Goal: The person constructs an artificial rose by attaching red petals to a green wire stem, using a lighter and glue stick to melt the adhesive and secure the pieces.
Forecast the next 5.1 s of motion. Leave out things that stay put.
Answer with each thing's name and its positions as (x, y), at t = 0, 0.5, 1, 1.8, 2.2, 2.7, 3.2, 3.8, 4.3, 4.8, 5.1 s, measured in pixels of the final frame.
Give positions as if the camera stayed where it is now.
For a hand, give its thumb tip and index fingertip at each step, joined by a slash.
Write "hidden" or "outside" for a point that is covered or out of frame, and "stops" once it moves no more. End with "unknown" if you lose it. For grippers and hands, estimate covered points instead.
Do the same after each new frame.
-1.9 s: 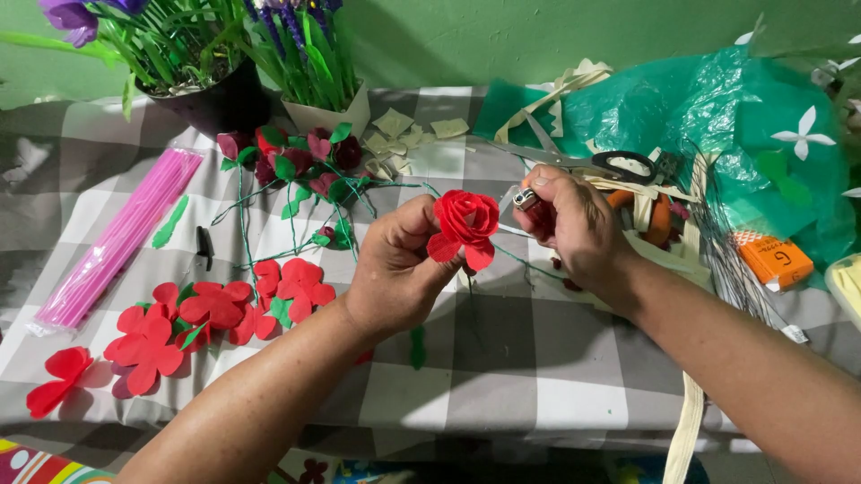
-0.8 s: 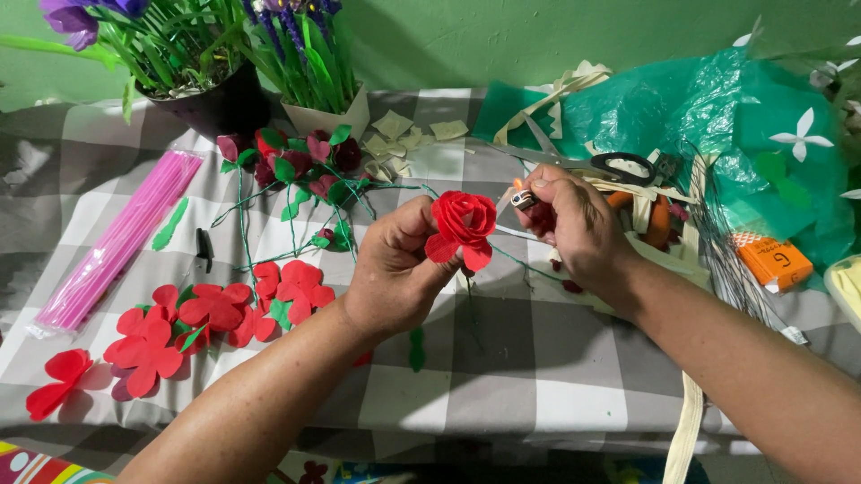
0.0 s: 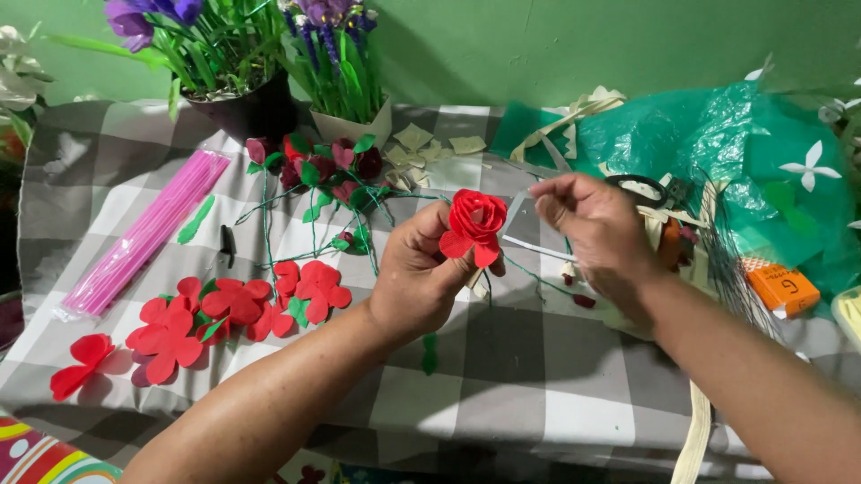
red artificial rose on green wire stem: (475, 223) (484, 226) (487, 202) (484, 206) (484, 204) (485, 202) (498, 213) (491, 211) (505, 221) (497, 217) (485, 210)
translucent glue stick: (517, 210) (527, 201) (582, 249) (560, 249) (553, 235) (559, 251) (557, 249) (577, 248) (571, 251) (560, 252) (572, 249)
left hand: (493, 243)/(484, 239) (493, 246)/(482, 244) (482, 232)/(471, 238) (479, 237)/(462, 238) (481, 229)/(468, 231) (478, 229)/(458, 238) (491, 240)/(473, 246) (485, 236)/(463, 246) (496, 247)/(477, 256) (492, 242)/(468, 253) (481, 237)/(459, 244)
right hand: (540, 195)/(529, 188) (526, 219)/(516, 211) (579, 261)/(581, 242) (555, 260)/(547, 252) (556, 240)/(557, 242) (550, 245)/(551, 238) (542, 244)/(549, 240) (561, 246)/(564, 244) (551, 248)/(560, 247) (553, 249)/(562, 247) (545, 258)/(555, 236)

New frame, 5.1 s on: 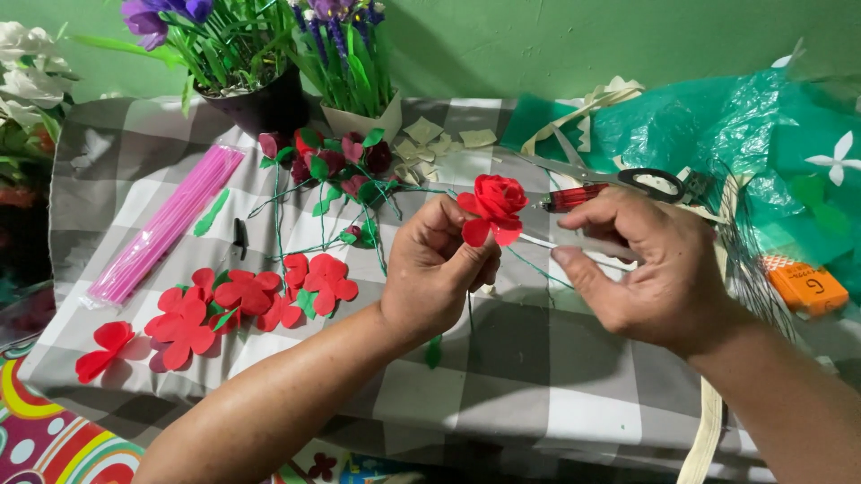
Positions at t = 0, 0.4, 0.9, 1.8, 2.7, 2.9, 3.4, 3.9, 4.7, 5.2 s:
red artificial rose on green wire stem: (495, 204) (513, 215) (525, 223) (527, 223) (536, 229) (538, 225) (546, 213) (501, 171) (474, 163) (513, 204)
translucent glue stick: (585, 245) (578, 300) (602, 283) (626, 233) (635, 222) (623, 215) (618, 212) (603, 188) (594, 230) (570, 214)
left hand: (490, 232)/(468, 239) (505, 243)/(481, 249) (516, 256)/(492, 263) (517, 251)/(497, 258) (520, 252)/(499, 276) (503, 250)/(504, 272) (505, 251)/(512, 249) (471, 206)/(482, 212) (479, 216)/(499, 211) (513, 248)/(520, 251)
right hand: (557, 254)/(567, 231) (537, 249)/(544, 248) (541, 246)/(570, 249) (512, 235)/(528, 223) (535, 242)/(542, 245) (538, 238)/(542, 245) (549, 223)/(544, 222) (574, 208)/(572, 196) (602, 247)/(570, 217) (556, 221)/(535, 219)

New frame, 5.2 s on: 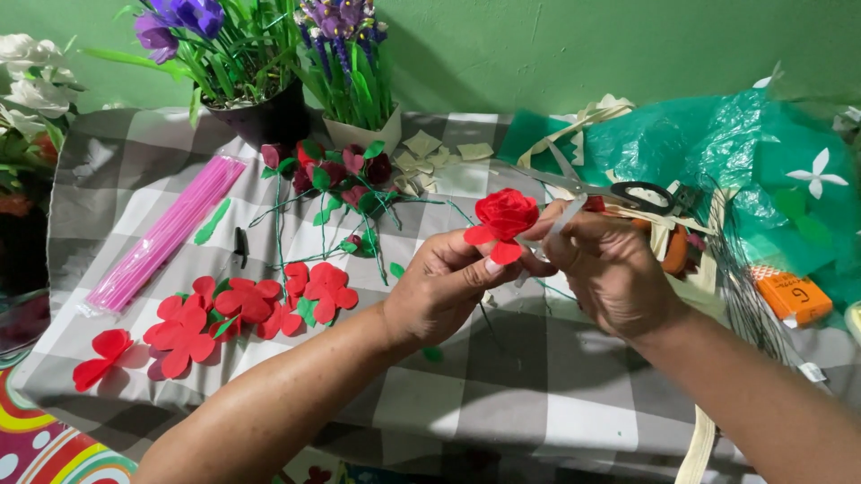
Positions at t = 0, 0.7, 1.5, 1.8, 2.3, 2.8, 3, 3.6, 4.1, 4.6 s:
red artificial rose on green wire stem: (504, 219) (417, 179) (445, 184) (438, 178) (449, 183) stops
red lighter: (587, 204) (587, 204) (575, 191) (556, 228) (556, 254) (539, 268) (547, 251) (562, 251) stops
translucent glue stick: (558, 229) (477, 210) (493, 229) (496, 228) (504, 237) stops
left hand: (505, 261)/(511, 263) (433, 226)/(441, 232) (447, 231)/(445, 240) (441, 228)/(441, 237) (449, 229)/(451, 244) stops
right hand: (545, 236)/(525, 233) (570, 201)/(573, 245) (585, 193)/(575, 196) (545, 233)/(543, 243) (556, 236)/(548, 261) (558, 223)/(542, 260) (554, 219)/(533, 258) (565, 224)/(552, 260) (570, 228)/(551, 256) (578, 231)/(552, 243)

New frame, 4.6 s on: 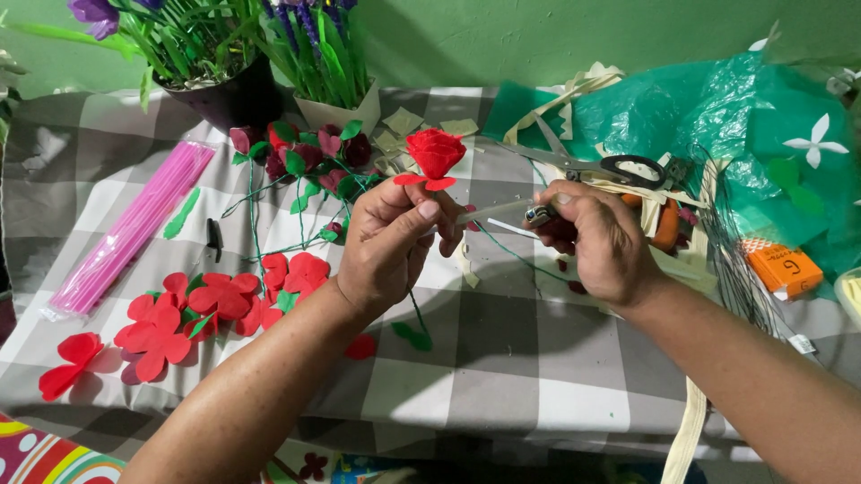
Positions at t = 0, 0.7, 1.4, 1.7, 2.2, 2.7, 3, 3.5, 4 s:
red artificial rose on green wire stem: (433, 156) (427, 161) (474, 159) (479, 167) (498, 185) (509, 196) (485, 177) (498, 195) (509, 208)
red lighter: (546, 223) (543, 214) (539, 201) stops
translucent glue stick: (490, 211) (511, 189) (582, 203) (561, 218) (559, 235) (563, 242) (572, 237) (576, 233) (576, 240)
left hand: (433, 209)/(433, 219) (454, 205)/(450, 217) (457, 200)/(437, 230) (453, 207)/(438, 225) (460, 218)/(454, 232) (470, 224)/(462, 234) (456, 212)/(444, 233) (475, 226)/(469, 236) (491, 236)/(477, 250)
right hand: (569, 204)/(542, 217) (510, 206)/(501, 195) (575, 215)/(574, 215) (564, 225)/(565, 215) (551, 234)/(562, 239) (545, 234)/(576, 252) (556, 231)/(560, 238) (559, 230)/(560, 225) (557, 236)/(562, 234)

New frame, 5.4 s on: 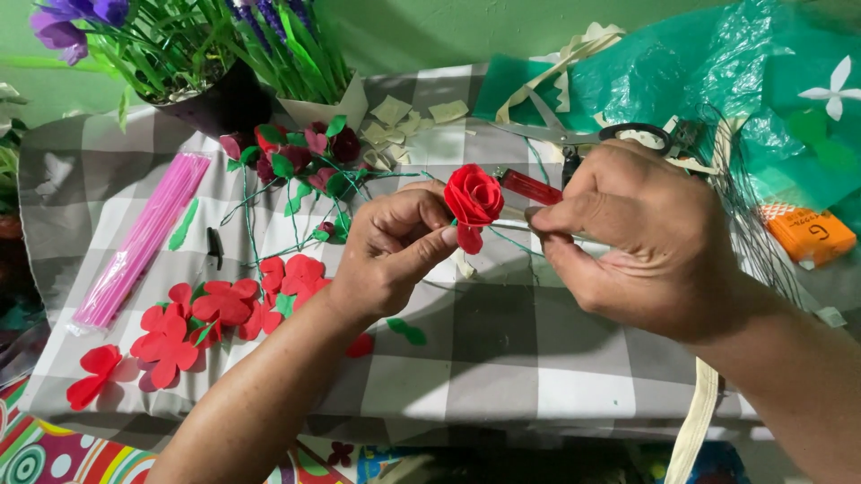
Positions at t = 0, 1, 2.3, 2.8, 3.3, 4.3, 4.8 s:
red artificial rose on green wire stem: (472, 199) (435, 190) (475, 200) (483, 224) (481, 219) (448, 172) (449, 220)
translucent glue stick: (541, 222) (573, 145) (567, 183) (570, 213) (563, 205) (535, 195) (510, 204)
left hand: (460, 230)/(449, 246) (443, 227)/(459, 212) (459, 230)/(437, 251) (474, 235)/(457, 259) (455, 231)/(468, 254) (438, 202)/(421, 208) (459, 250)/(482, 211)
right hand: (544, 214)/(539, 219) (601, 178)/(584, 174) (513, 221)/(504, 188) (488, 238)/(484, 247) (498, 228)/(494, 239) (536, 204)/(523, 201) (512, 219)/(491, 223)

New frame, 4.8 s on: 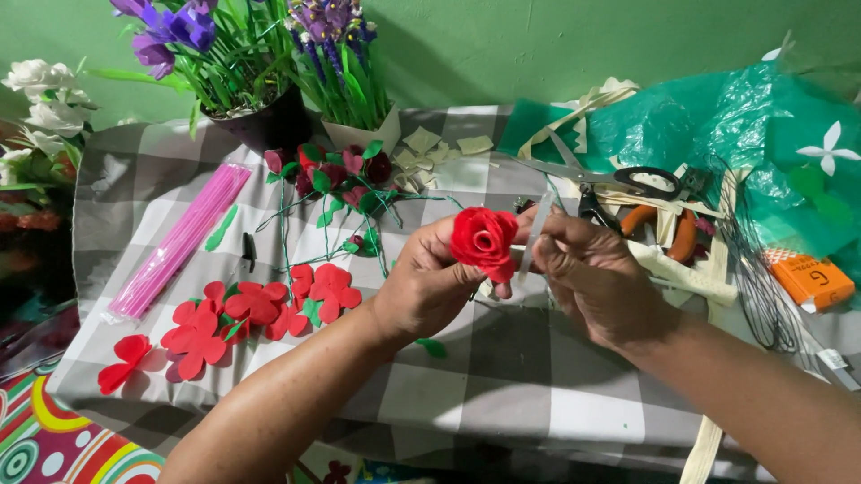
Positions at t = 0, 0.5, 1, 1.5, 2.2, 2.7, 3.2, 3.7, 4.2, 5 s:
red artificial rose on green wire stem: (483, 241) (428, 205) (441, 211) (447, 209) (465, 220) stops
red lighter: (526, 207) (526, 207) (544, 232) (559, 237) (562, 251) (556, 254) (554, 252) (554, 255) (552, 254) (554, 244)
translucent glue stick: (537, 231) (494, 214) (499, 232) (505, 227) (519, 234) stops
left hand: (490, 268)/(512, 235) (450, 234)/(461, 212) (455, 233)/(457, 230) (455, 229)/(456, 223) (469, 238)/(463, 240) stops
right hand: (538, 245)/(517, 248) (602, 203)/(613, 187) (530, 241)/(539, 221) (576, 210)/(552, 225) (568, 216)/(555, 251) (563, 217)/(551, 256) (564, 213)/(547, 252) (557, 216)/(546, 257) (565, 215)/(553, 258) (567, 209)/(551, 250)

